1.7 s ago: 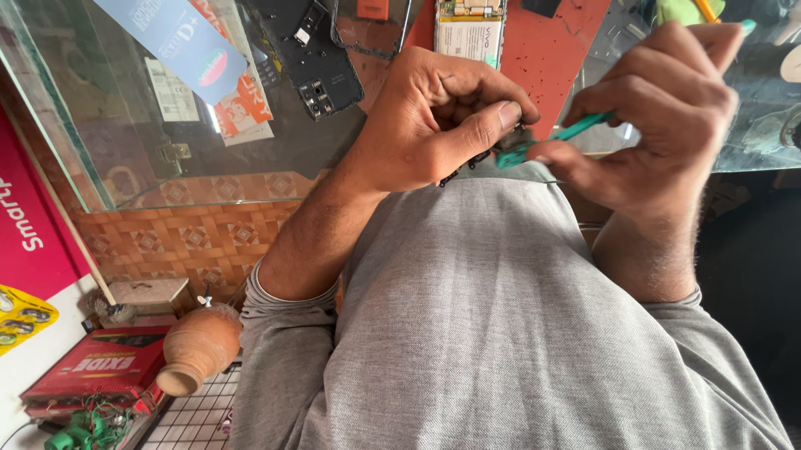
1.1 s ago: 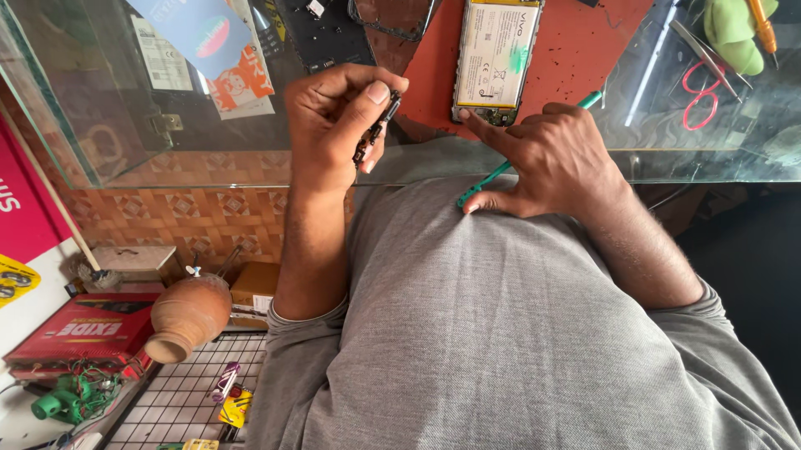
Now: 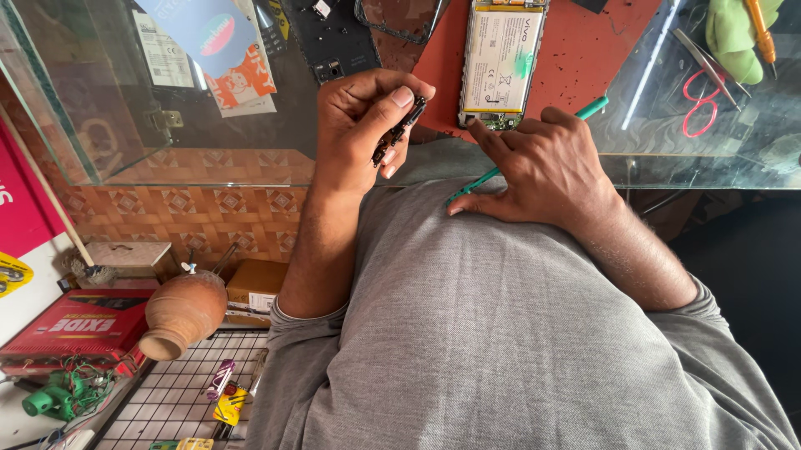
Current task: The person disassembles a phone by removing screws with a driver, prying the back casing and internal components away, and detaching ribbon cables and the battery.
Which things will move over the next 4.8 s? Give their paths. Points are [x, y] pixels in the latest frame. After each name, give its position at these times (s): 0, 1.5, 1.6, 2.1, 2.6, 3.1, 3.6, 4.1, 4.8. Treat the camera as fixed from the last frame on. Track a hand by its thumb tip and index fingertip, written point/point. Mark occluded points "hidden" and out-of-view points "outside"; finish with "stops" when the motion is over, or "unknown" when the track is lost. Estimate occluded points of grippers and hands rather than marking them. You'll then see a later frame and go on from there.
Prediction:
green toothbrush: [523, 153] [612, 152] [616, 154] [574, 187] [567, 184] [556, 191] [541, 201] [539, 198] [545, 200]
small black phone circuit board: [399, 130] [421, 157] [426, 162] [493, 203] [491, 210] [486, 211] [476, 225] [477, 223] [482, 220]
left hand: [404, 89]/[425, 94] [425, 117]/[447, 120] [431, 120]/[455, 128] [496, 179]/[514, 184] [495, 183]/[515, 192] [476, 188]/[501, 196] [459, 207]/[483, 213] [463, 206]/[487, 210] [470, 206]/[490, 208]
right hand: [454, 218]/[477, 121] [558, 177]/[596, 156] [562, 176]/[600, 160] [497, 228]/[568, 185] [501, 238]/[563, 186] [489, 236]/[553, 192] [473, 260]/[535, 209] [473, 250]/[535, 202] [478, 241]/[546, 201]

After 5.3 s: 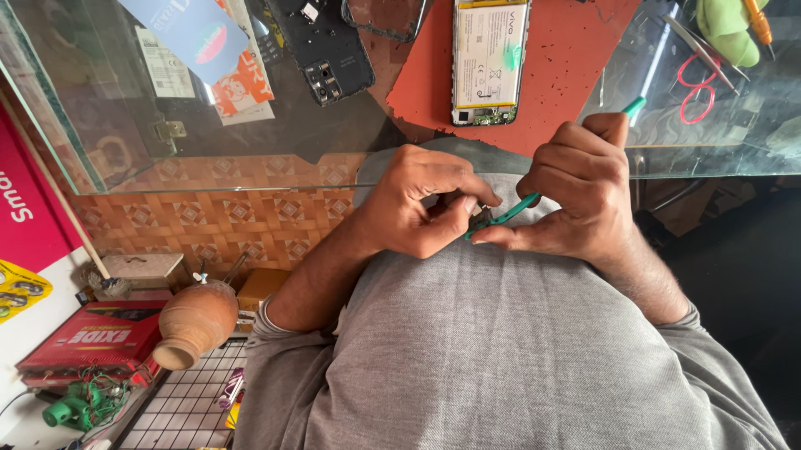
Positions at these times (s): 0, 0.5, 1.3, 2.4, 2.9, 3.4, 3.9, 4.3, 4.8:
green toothbrush: [537, 195] [545, 189] [611, 142] [608, 177] [620, 173] [614, 181] [610, 177] [609, 177] [616, 175]
small black phone circuit board: [478, 216] [482, 206] [502, 173] [505, 204] [509, 204] [511, 197] [515, 199] stops
left hand: [464, 204]/[485, 206] [468, 193]/[489, 194] [494, 155]/[499, 138] [507, 186]/[528, 188] [510, 186]/[531, 186] [511, 180]/[534, 176] [510, 187]/[536, 183] stops
right hand: [474, 244]/[534, 199] [484, 228]/[548, 192] [519, 177]/[580, 156] [520, 236]/[603, 192] [529, 217]/[606, 185] [526, 223]/[609, 188] [524, 227]/[605, 185] [525, 219]/[601, 184] [523, 221]/[597, 185]

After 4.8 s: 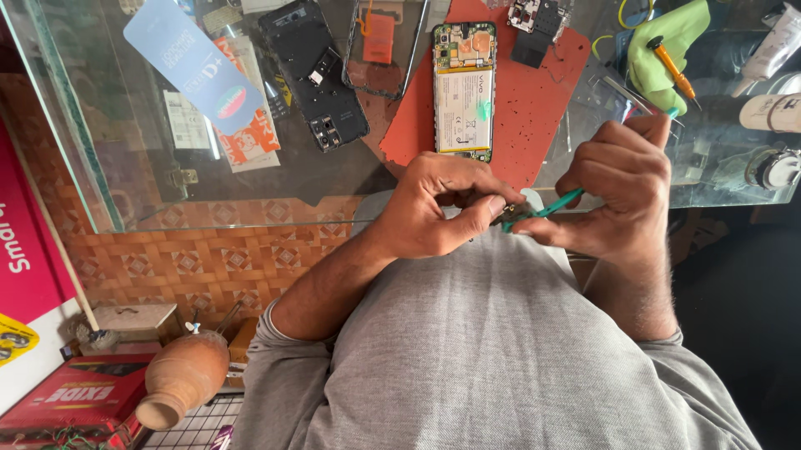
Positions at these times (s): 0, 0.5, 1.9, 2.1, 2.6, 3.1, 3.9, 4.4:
green toothbrush: [578, 193] [567, 194] [578, 205] [574, 203] [565, 200] stops
small black phone circuit board: [501, 216] [502, 212] [472, 218] [476, 223] [479, 229] [481, 235] stops
left hand: [494, 206]/[513, 205] [498, 197]/[512, 197] [495, 190]/[504, 193] [500, 193]/[507, 199] [502, 202]/[506, 206] [508, 209]/[512, 210] stops
right hand: [504, 234]/[565, 203] [501, 230]/[566, 202] [499, 262]/[560, 203] [494, 261]/[570, 207] [498, 256]/[566, 211] [500, 259]/[568, 216] [498, 254]/[565, 212] [497, 252]/[564, 212]

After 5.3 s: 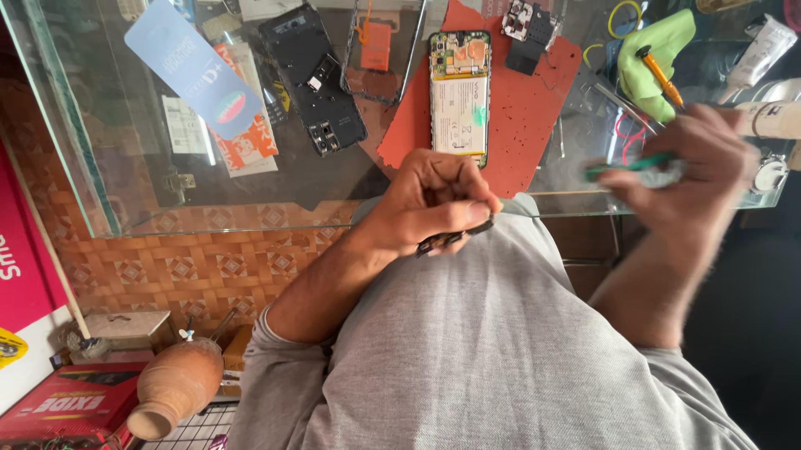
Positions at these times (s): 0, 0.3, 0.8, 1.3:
green toothbrush: [653, 162] [679, 167] [649, 181] [624, 164]
small black phone circuit board: [454, 235] [480, 242] hidden hidden
left hand: [481, 208]/[483, 212] [506, 208]/[521, 215] outside outside
right hand: [581, 185]/[637, 167] [617, 183]/[666, 168] [590, 198]/[636, 187] [565, 168]/[606, 170]

